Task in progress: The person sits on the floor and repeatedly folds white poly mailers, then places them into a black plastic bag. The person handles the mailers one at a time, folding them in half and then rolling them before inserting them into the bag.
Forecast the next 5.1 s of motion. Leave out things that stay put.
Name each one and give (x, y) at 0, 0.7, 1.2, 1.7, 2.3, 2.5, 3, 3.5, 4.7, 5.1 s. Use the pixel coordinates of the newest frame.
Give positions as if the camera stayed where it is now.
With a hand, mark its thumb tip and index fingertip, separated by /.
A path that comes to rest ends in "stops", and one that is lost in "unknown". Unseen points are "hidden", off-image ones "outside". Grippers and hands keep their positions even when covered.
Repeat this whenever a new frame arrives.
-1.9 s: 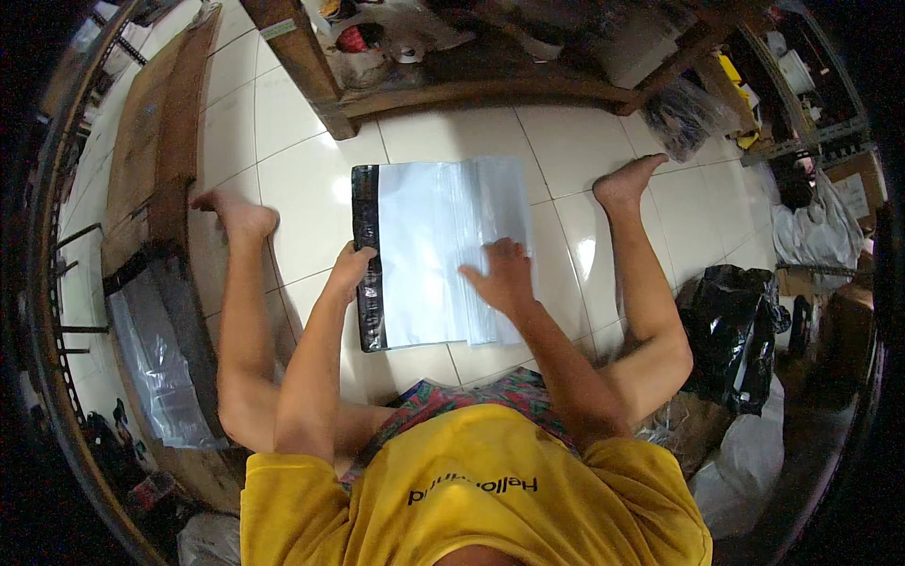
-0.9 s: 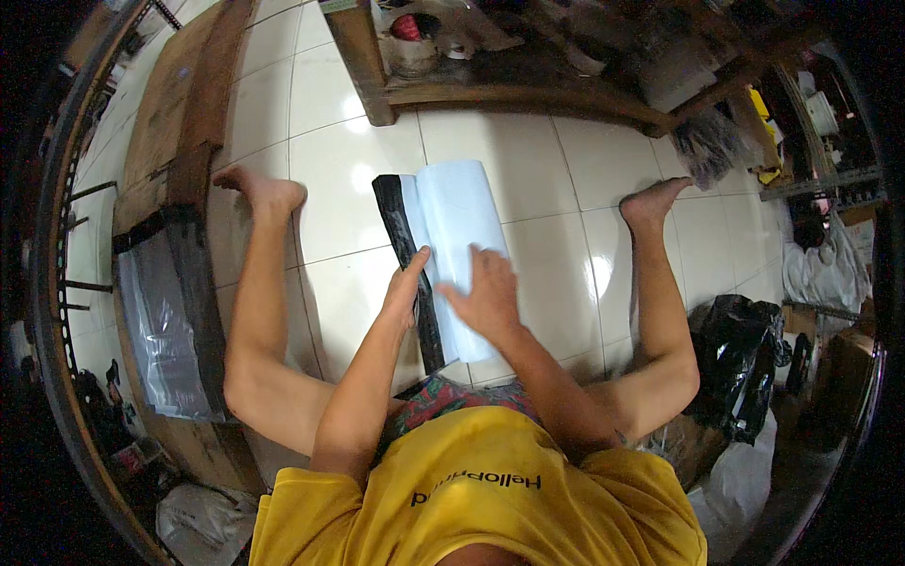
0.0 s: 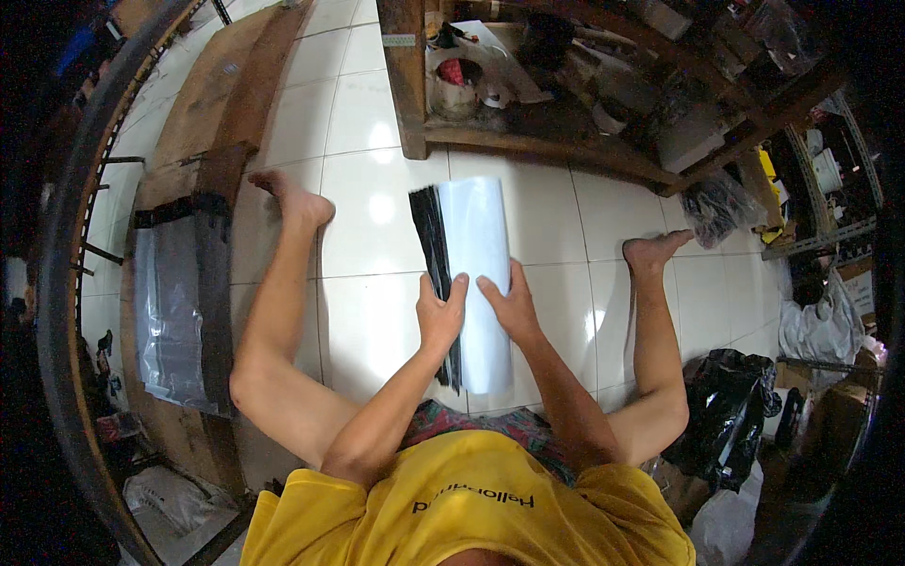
stack of white poly mailers with black flaps: (467, 283) (460, 263) (452, 268) (517, 247) (477, 275) (526, 247) (516, 274) (517, 279) (503, 274) (492, 259)
left hand: (463, 277)/(443, 271) (460, 326)/(434, 276) (469, 332)/(429, 262) (465, 349)/(418, 266) (472, 336)/(433, 261) (470, 338)/(428, 259) (472, 345)/(434, 260) (477, 341)/(441, 258) (474, 334)/(449, 262) (465, 324)/(450, 265)
right hand: (483, 277)/(498, 257) (457, 292)/(486, 160) (422, 326)/(431, 195) (354, 384)/(337, 243) (423, 320)/(432, 180) (363, 371)/(336, 227) (488, 203)/(527, 92) (396, 186)/(420, 70) (479, 315)/(494, 147) (501, 262)/(535, 150)

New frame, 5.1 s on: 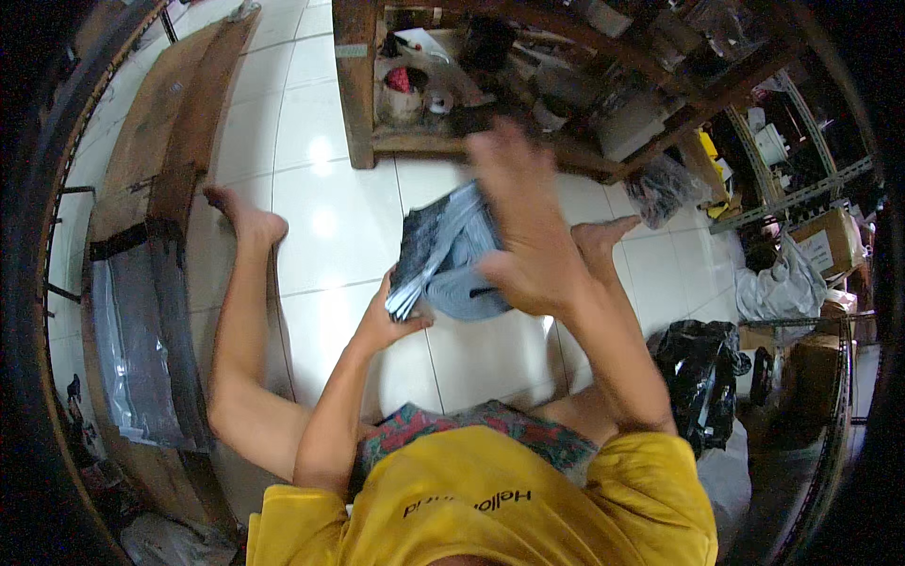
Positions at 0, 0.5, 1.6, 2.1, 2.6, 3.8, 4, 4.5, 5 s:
stack of white poly mailers with black flaps: (452, 259) (467, 263) (426, 285) (429, 285) (434, 286) (443, 290) stops
left hand: (431, 325)/(411, 268) (429, 325)/(424, 298) (372, 282)/(369, 286) (382, 285)/(377, 286) (382, 290)/(378, 279) (347, 290)/(341, 286) (352, 285)/(323, 276) stops
right hand: (472, 256)/(498, 149) (419, 345)/(473, 310) (484, 276)/(515, 260) (440, 303)/(452, 251) (499, 292)/(506, 245) (533, 279)/(543, 267) (527, 282)/(542, 270) (519, 279)/(549, 268) (494, 328)/(512, 295)

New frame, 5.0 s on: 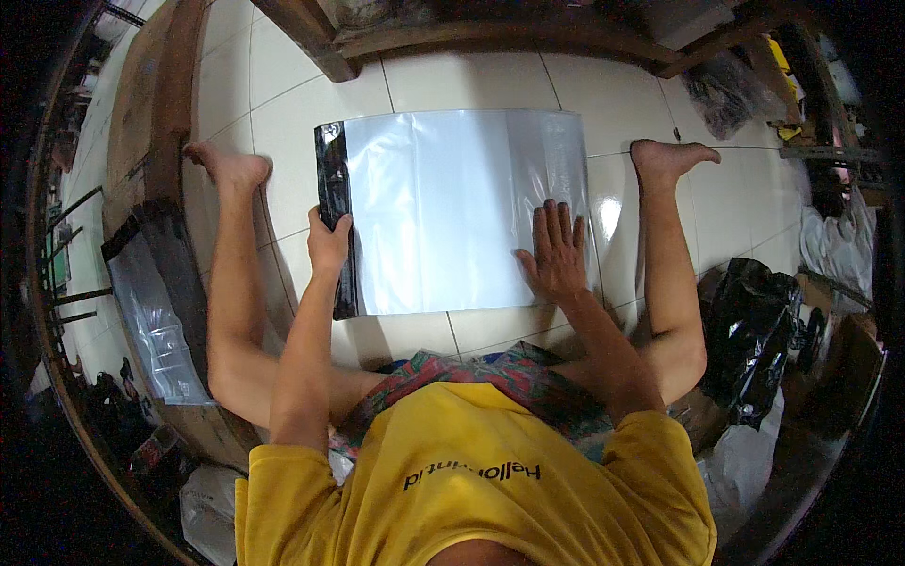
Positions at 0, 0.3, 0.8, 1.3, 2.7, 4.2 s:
left hand: (346, 216)/(323, 207) (347, 217)/(314, 203) (486, 266)/(467, 223) (425, 260)/(397, 221) (545, 156)/(533, 117) (414, 215)/(384, 183)
right hand: (518, 251)/(540, 209) (516, 250)/(537, 207) (525, 249)/(533, 209) (534, 177)/(553, 136) (531, 154)/(548, 113) (532, 202)/(545, 161)

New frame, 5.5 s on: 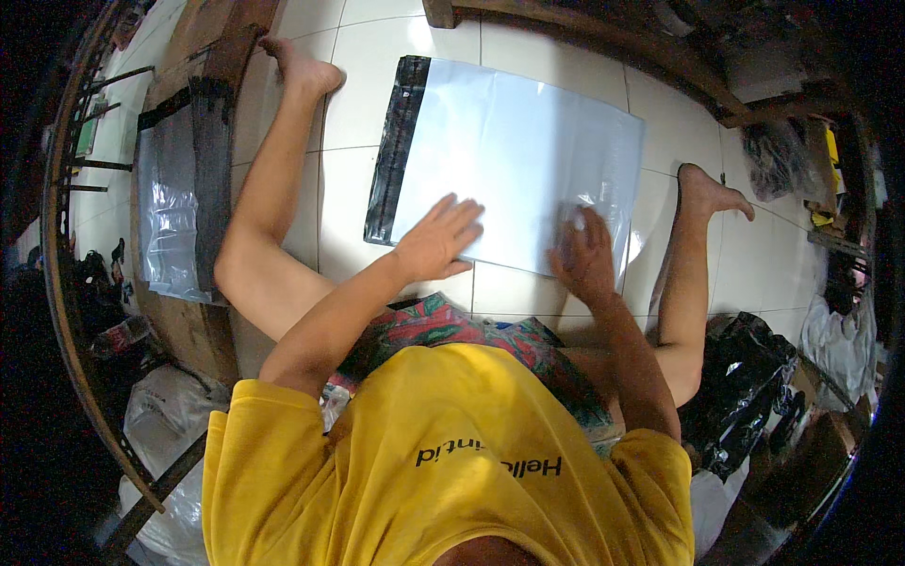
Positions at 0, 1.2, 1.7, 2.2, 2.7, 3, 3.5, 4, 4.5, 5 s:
left hand: (469, 255)/(475, 222) (488, 257)/(483, 256) (487, 262)/(484, 255) (475, 253)/(480, 241) (454, 242)/(461, 231) (453, 238)/(458, 230) (400, 219)/(406, 213) (405, 218)/(408, 212) (406, 210)/(403, 202) (398, 184)/(386, 158)
right hand: (554, 247)/(567, 217) (543, 85)/(541, 80) (538, 107)/(541, 87) (521, 270)/(519, 254) (529, 263)/(525, 247) (539, 263)/(535, 239) (569, 268)/(563, 245) (607, 270)/(602, 248) (626, 249)/(623, 237) (628, 221)/(637, 207)

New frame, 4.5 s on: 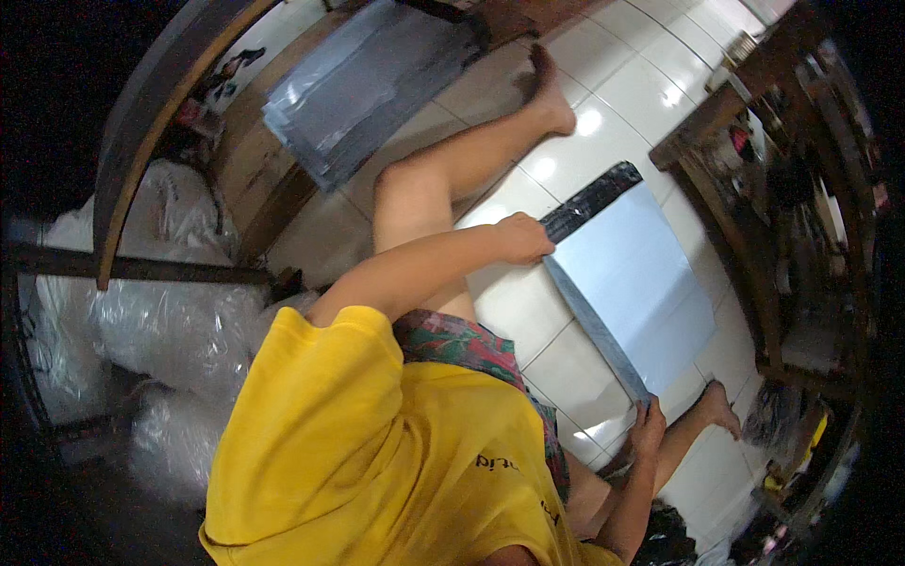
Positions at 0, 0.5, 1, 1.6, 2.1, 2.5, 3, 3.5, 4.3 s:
stack of white poly mailers with black flaps: (625, 280) (621, 288) (628, 287) (631, 282) (620, 306) (616, 298) (626, 284) (616, 295) (695, 324)
left hand: (533, 259)/(534, 252) (542, 236)/(545, 210) (552, 270)/(577, 247) (535, 240)/(545, 230) (562, 257)/(579, 224) (565, 297)/(586, 271) (605, 282)/(633, 266) (625, 281)/(612, 283) (650, 335)/(674, 257)
right hand: (644, 405)/(646, 395) (658, 386)/(669, 381) (623, 390)/(642, 363) (638, 386)/(654, 371) (651, 384)/(676, 384) (629, 397)/(655, 368) (633, 335)/(660, 302) (622, 328)/(625, 302) (616, 347)/(647, 305)

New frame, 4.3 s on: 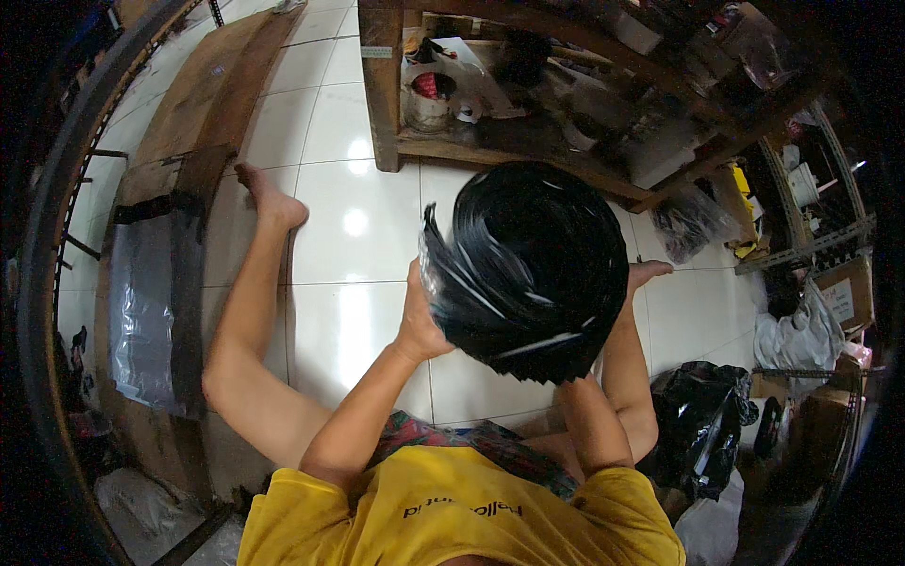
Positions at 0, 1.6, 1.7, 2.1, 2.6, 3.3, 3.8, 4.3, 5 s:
stack of white poly mailers with black flaps: (520, 276) (549, 315) (551, 313) (559, 300) (541, 295) (541, 292) (559, 270) (568, 269) (578, 266)
left hand: (488, 325)/(446, 253) (476, 333)/(450, 282) (478, 333)/(452, 281) (479, 329)/(460, 281) (485, 328)/(448, 273) (486, 327)/(455, 273) (492, 327)/(472, 274) stops
right hand: (474, 354)/(468, 301) (459, 227)/(465, 103) (462, 206)/(470, 82) (468, 167)/(491, 62) (449, 141)/(459, 60) (410, 153)/(448, 82) (517, 75)/(518, 21) (445, 91)/(467, 30) (575, 207)/(581, 73)

